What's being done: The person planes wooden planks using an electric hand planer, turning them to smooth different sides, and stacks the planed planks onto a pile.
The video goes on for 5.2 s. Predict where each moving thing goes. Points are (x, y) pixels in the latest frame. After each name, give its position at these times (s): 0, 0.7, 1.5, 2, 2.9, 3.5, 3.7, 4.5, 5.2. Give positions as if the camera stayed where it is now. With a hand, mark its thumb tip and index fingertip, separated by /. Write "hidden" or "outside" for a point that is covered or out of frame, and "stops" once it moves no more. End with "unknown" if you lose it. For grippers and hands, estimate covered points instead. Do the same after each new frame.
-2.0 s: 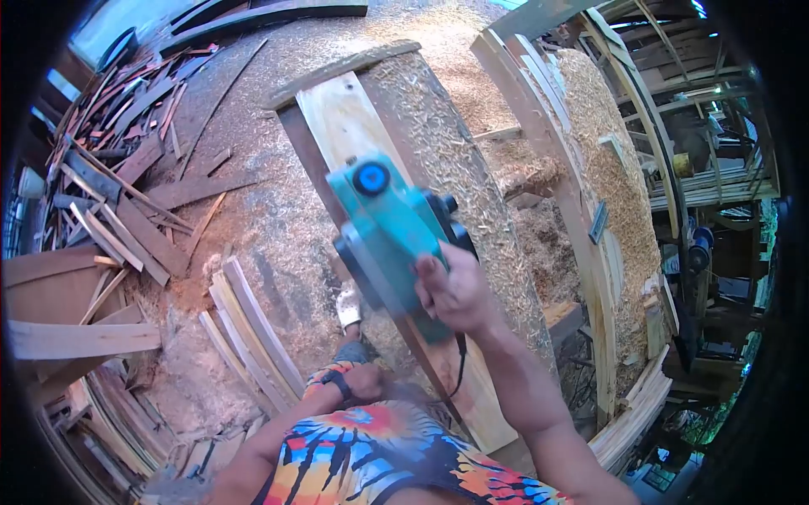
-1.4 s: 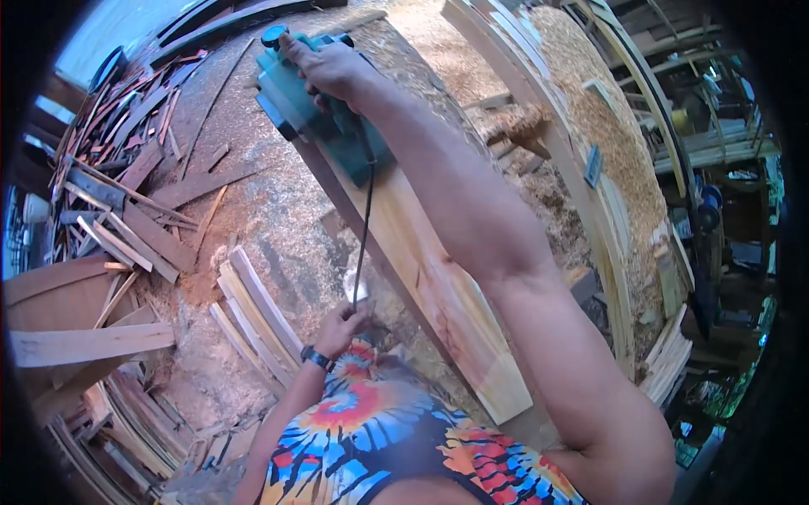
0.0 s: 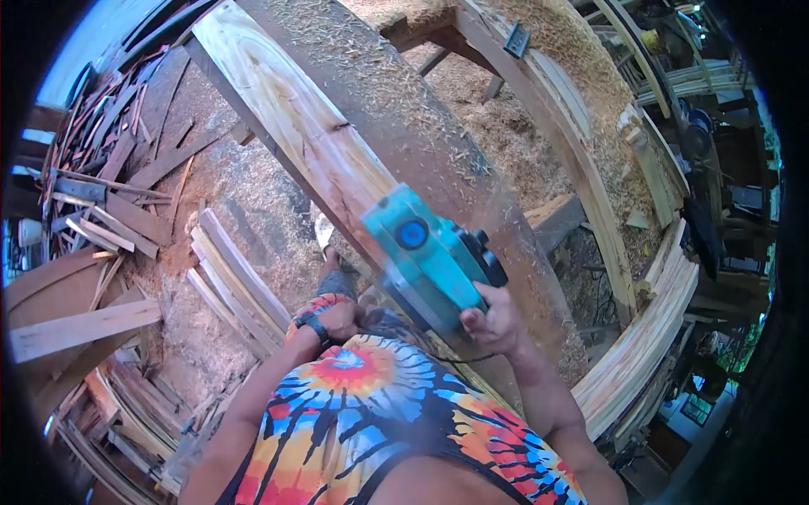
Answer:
teal electric hand planer: (432, 263) (252, 57) (345, 175) (344, 188) (223, 39) (504, 310) (534, 338) (539, 343) (539, 343)
long wide wooden plank: (322, 151) (322, 151) (322, 151) (322, 151) (322, 151) (322, 151) (350, 191) (349, 170) (454, 283)
left hand: (359, 332)/(357, 323) (306, 273)/(300, 268) (306, 284)/(298, 283) (319, 266)/(313, 263) (292, 276)/(288, 275) (397, 307)/(392, 277) (426, 299)/(422, 263) (357, 300)/(360, 288) (443, 235)/(462, 228)
right hand: (463, 314)/(464, 311) (220, 8)/(244, 37) (339, 191)/(356, 195) (333, 222)/(369, 222) (189, 39)/(203, 29) (521, 353)/(524, 325) (554, 371)/(551, 354) (418, 321)/(463, 283) (471, 453)/(515, 441)

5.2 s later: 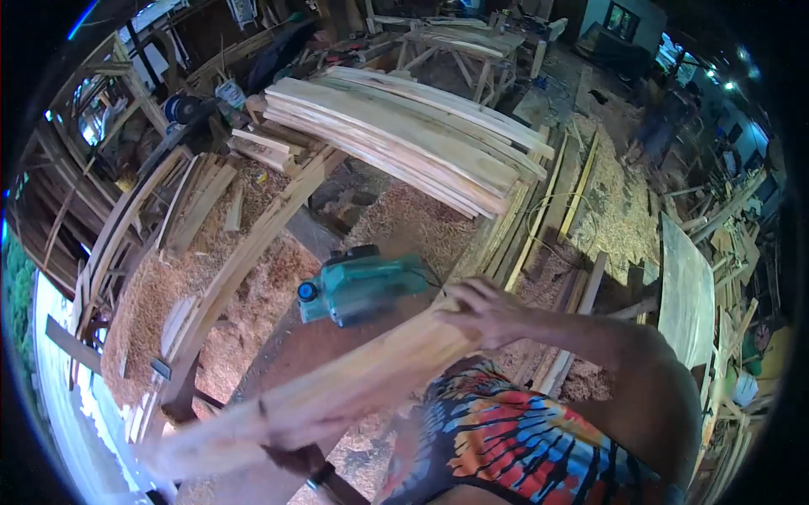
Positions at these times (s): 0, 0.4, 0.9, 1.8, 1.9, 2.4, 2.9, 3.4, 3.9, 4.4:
teal electric hand planer: (364, 287) (364, 287) (364, 287) (364, 287) (364, 287) (364, 287) (364, 287) (354, 295) (275, 410) (249, 430)
long wide wooden plank: (322, 398) (390, 211) (427, 167) (351, 119) stops
short narrow wooden plank with a knot: (265, 141) (265, 141) (265, 141) (265, 141) (262, 138) (265, 138) (285, 394) (301, 470) outside outside
left hand: (261, 449)/(264, 425) (440, 234)/(439, 226) (486, 206)/(495, 206) (525, 105)/(491, 58) (498, 132)/(464, 79) (350, 327)/(333, 329) (298, 382)/(295, 379) (310, 483)/(308, 464) outside outside
right hand: (473, 352)/(438, 317) (546, 319)/(554, 283) (563, 275)/(569, 235) (293, 165)/(294, 146) (278, 159)/(287, 140) (279, 140)/(280, 148) (359, 244)/(339, 239) (355, 300)/(349, 293) (265, 431)/(264, 420) (243, 453)/(241, 442)

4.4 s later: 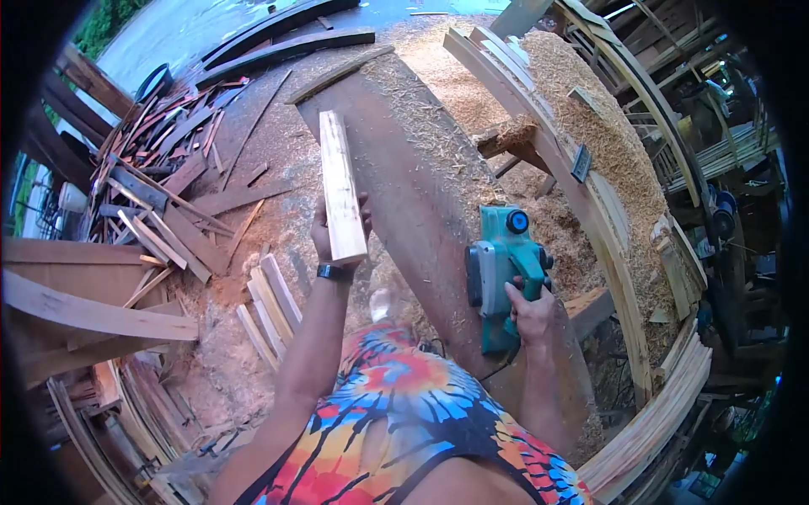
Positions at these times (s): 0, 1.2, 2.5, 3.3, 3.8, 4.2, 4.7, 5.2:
short narrow wooden plank with a knot: (341, 186) (343, 140) (309, 93) (316, 87) (318, 83) (319, 85) (324, 83) (338, 83)
left hand: (318, 199)/(350, 187) (356, 164)/(360, 162) (328, 115)/(331, 108) (329, 101)/(331, 96) (348, 88)/(337, 82) (348, 89)/(339, 86) (347, 91)/(341, 88) (349, 97)/(345, 95)

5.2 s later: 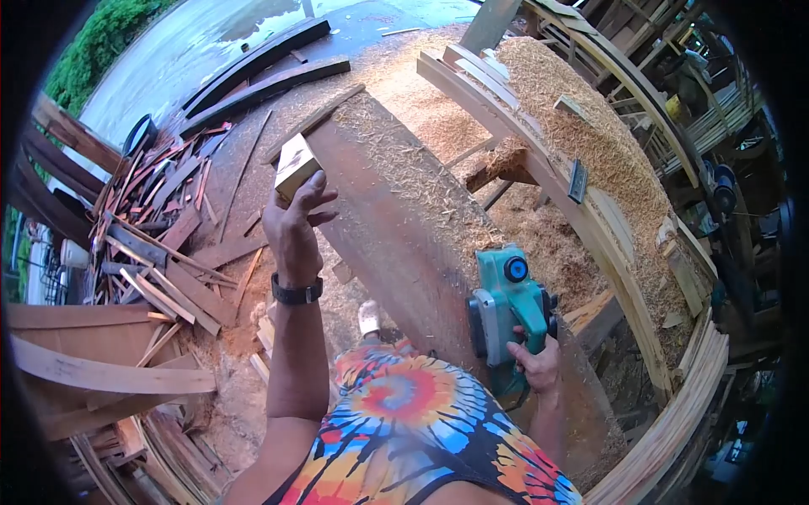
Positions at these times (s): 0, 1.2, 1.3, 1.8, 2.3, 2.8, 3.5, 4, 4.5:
teal electric hand planer: (509, 316) (512, 319) (513, 323) (475, 323) (390, 290) (347, 235) (278, 141) (375, 273) (389, 297)
short narrow wooden plank with a knot: (297, 165) (315, 213) (317, 221) (321, 215) (312, 190) (298, 184) (298, 184) (298, 184) (305, 195)
left hand: (312, 179)/(311, 169) (385, 266)/(355, 230) (382, 259)/(349, 225) (328, 180)/(304, 157) (317, 160)/(295, 137) (289, 159)/(279, 138) (263, 233)/(254, 228) (291, 198)/(306, 168) (291, 202)/(307, 168)
right hand: (511, 346)/(517, 332) (517, 350)/(520, 329) (518, 349)/(521, 329) (496, 348)/(489, 335) (394, 342)/(416, 331) (338, 277)/(370, 275) (257, 119)/(276, 138) (384, 307)/(403, 316) (400, 336)/(418, 341)

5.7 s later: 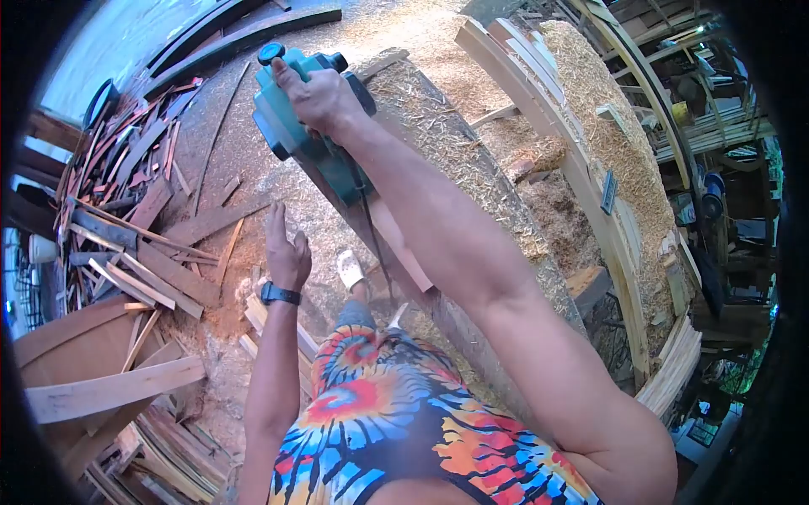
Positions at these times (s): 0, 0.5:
teal electric hand planer: (310, 120) (484, 296)
left hand: (297, 234)/(281, 205) (370, 221)/(334, 204)
right hand: (277, 72)/(299, 110) (541, 306)/(506, 298)

